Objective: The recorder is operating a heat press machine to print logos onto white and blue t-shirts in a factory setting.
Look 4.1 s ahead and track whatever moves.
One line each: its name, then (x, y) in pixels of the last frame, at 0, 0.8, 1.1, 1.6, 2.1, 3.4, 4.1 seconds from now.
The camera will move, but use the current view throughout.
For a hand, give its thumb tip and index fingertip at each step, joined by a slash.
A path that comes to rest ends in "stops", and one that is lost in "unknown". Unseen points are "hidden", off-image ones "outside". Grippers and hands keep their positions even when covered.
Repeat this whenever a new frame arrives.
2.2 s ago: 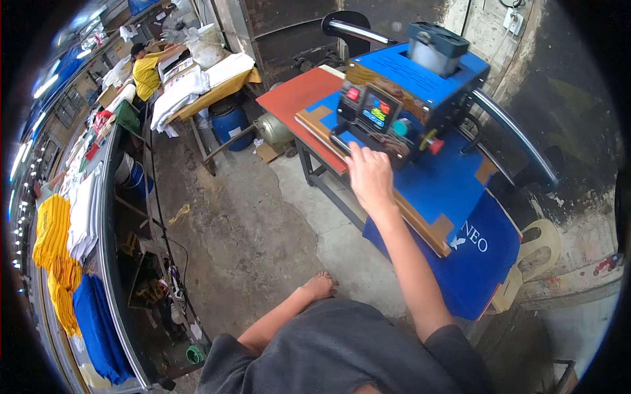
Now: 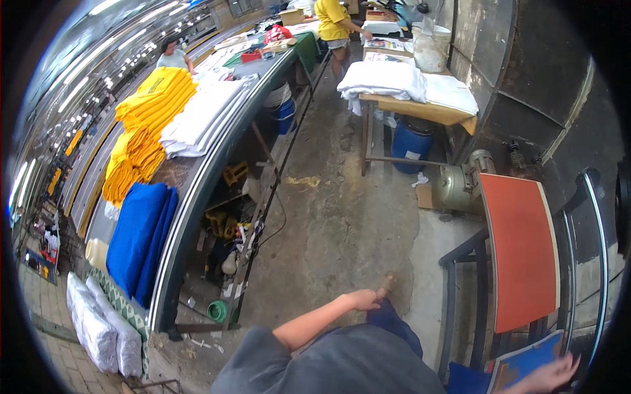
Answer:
stack of white t-shirts: (383, 81) (383, 81) (383, 81) (382, 73) (367, 24) (385, 93) (363, 42)
left hand: (378, 308)/(380, 302) (345, 136)/(350, 138) (343, 99)/(346, 107) (362, 62)/(364, 65) (355, 17)/(368, 16) (352, 91)/(340, 99) (359, 29)/(359, 28)
right hand: (570, 342)/(579, 339) (440, 115)/(439, 107) (416, 106)/(420, 95) (413, 103)/(418, 88) (402, 55)/(407, 48) (399, 113)/(401, 110) (415, 70)/(424, 64)

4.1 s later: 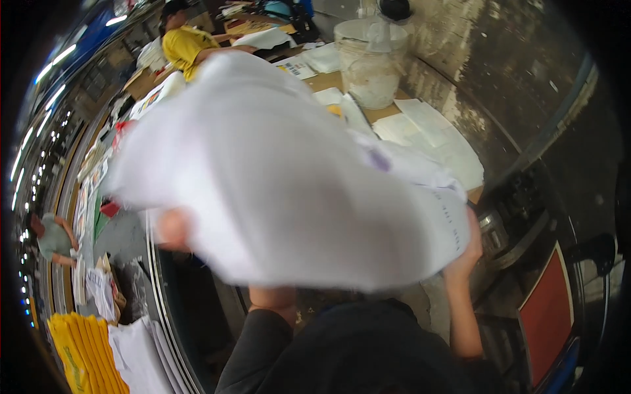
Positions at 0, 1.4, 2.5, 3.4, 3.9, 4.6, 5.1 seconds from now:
stack of white t-shirts: (291, 187) (349, 203) (418, 246) stops
white ATENEO t-shirt: hidden hidden (348, 232) (394, 277) (485, 329) (499, 339) (508, 309)
left hand: (281, 193)/(265, 158) (324, 211)/(321, 214) (312, 202)/(317, 183) (330, 237)/(340, 229) (510, 269)/(516, 269) (564, 248)/(563, 247) (530, 286)/(529, 281)
right hand: (443, 229)/(460, 207) (395, 243)/(387, 247) (433, 272)/(433, 265) (517, 337)/(523, 329) unknown

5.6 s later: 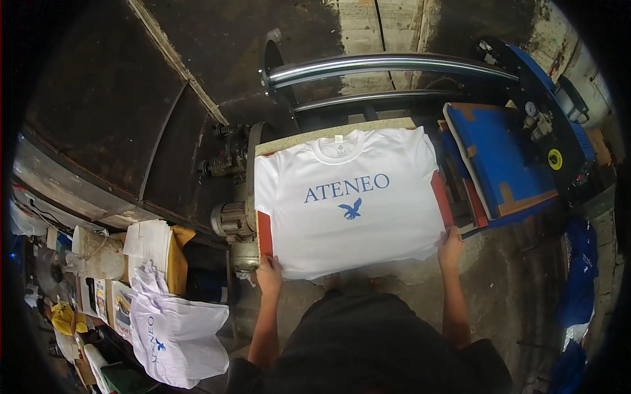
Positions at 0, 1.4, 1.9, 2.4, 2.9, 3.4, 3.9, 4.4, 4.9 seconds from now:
blue sliding heat press head: (534, 143) (515, 127) (461, 139) (376, 161) (352, 169) stops
white ATENEO t-shirt: (350, 209) (359, 233) stops
blue ATENEO t-shirt: (513, 219) (513, 219) (513, 219) (513, 219) (513, 219) (513, 219) (513, 219) (512, 182) (551, 207)
left hand: (275, 257)/(269, 258) (277, 311)/(279, 311) (276, 310)/(278, 308) (270, 319)/(272, 318) (280, 316)/(283, 318) (381, 305)/(382, 301) (484, 215)/(487, 207) (450, 134)/(438, 129) (513, 170)/(507, 165)
right hand: (445, 234)/(449, 231) (545, 208)/(547, 197) (525, 215)/(529, 206) (457, 239)/(486, 217) (410, 238)/(452, 205) (367, 262)/(409, 220) (506, 300)/(524, 281) (531, 304)/(534, 295) (536, 274)/(542, 265)

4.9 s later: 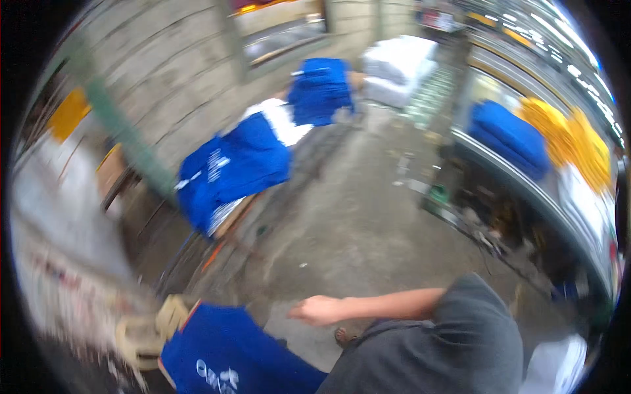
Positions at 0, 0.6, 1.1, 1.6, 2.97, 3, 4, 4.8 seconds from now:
blue ATENEO t-shirt: (232, 360) (463, 212) (505, 175) (511, 154) (495, 152) (493, 148) hidden hidden
left hand: outside (355, 284)/(364, 276) (438, 145)/(436, 139) (456, 109)/(456, 107) (487, 140)/(487, 128) (483, 144)/(483, 132) (340, 257)/(336, 256) (261, 220)/(257, 221)
right hand: (309, 318)/(291, 314) (433, 222)/(435, 212) (550, 203)/(552, 200) (574, 197)/(573, 193) (534, 142)/(539, 140) (530, 138)/(535, 136) (282, 151)/(275, 153) (213, 171)/(206, 169)

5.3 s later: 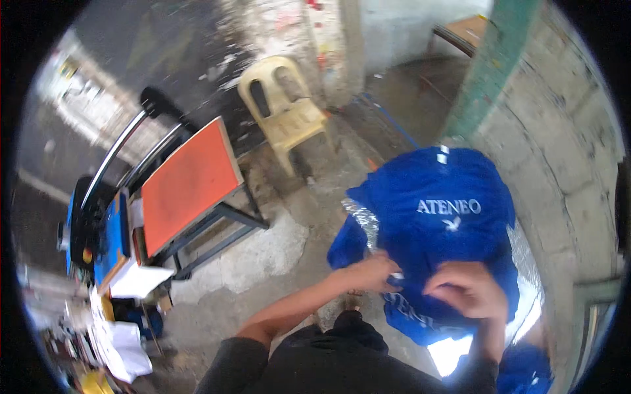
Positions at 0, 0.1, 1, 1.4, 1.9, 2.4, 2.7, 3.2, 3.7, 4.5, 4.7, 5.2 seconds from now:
blue ATENEO t-shirt: (419, 300) (420, 312) (151, 280) (124, 265) (137, 211) (187, 179) (190, 184) (184, 181) (185, 180) (154, 243) stops
left hand: (389, 288)/(405, 272) (393, 290)/(397, 279) (126, 287)/(123, 279) (100, 269)/(99, 266) (113, 231)/(110, 225) (170, 221)/(167, 224) (169, 235)/(168, 238) (187, 183)/(181, 175) (182, 181)/(172, 175) (192, 276)/(184, 271) (198, 317)/(192, 316) (215, 346)/(216, 346)
right hand: (436, 295)/(434, 290) (454, 282)/(454, 275) (264, 160)/(248, 151) (210, 143)/(203, 133) (225, 117)/(223, 112) (240, 153)/(247, 152) (251, 170)/(253, 168) (204, 172)/(198, 165) (212, 148)/(208, 140) (111, 254)/(106, 254) (106, 274)/(98, 274) (107, 264)/(96, 266)

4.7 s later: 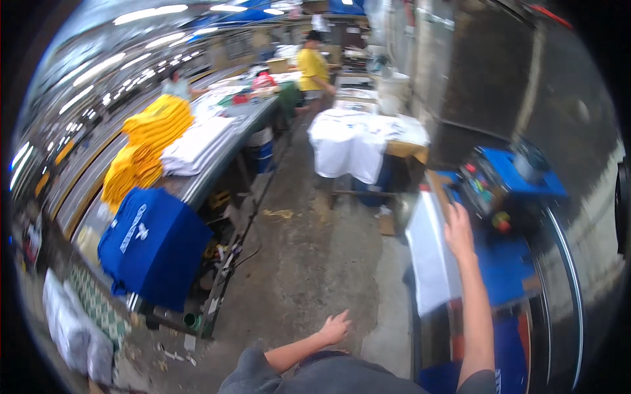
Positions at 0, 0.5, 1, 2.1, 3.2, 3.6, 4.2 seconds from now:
blue sliding heat press head: (503, 202) (502, 200) (517, 234) (535, 377) (530, 387) stops
white ATENEO t-shirt: (432, 251) (432, 251) (432, 251) (432, 251) (432, 251) (432, 251) (463, 258)
left hand: (347, 333)/(351, 322) (305, 327)/(306, 324) (338, 353)/(334, 352) (342, 383)/(344, 377) (305, 345)/(305, 344) (303, 305)/(303, 304) (335, 269)/(334, 267)
right hand: (451, 226)/(454, 207) (458, 215)/(460, 191) (465, 251)/(479, 229) outside unknown

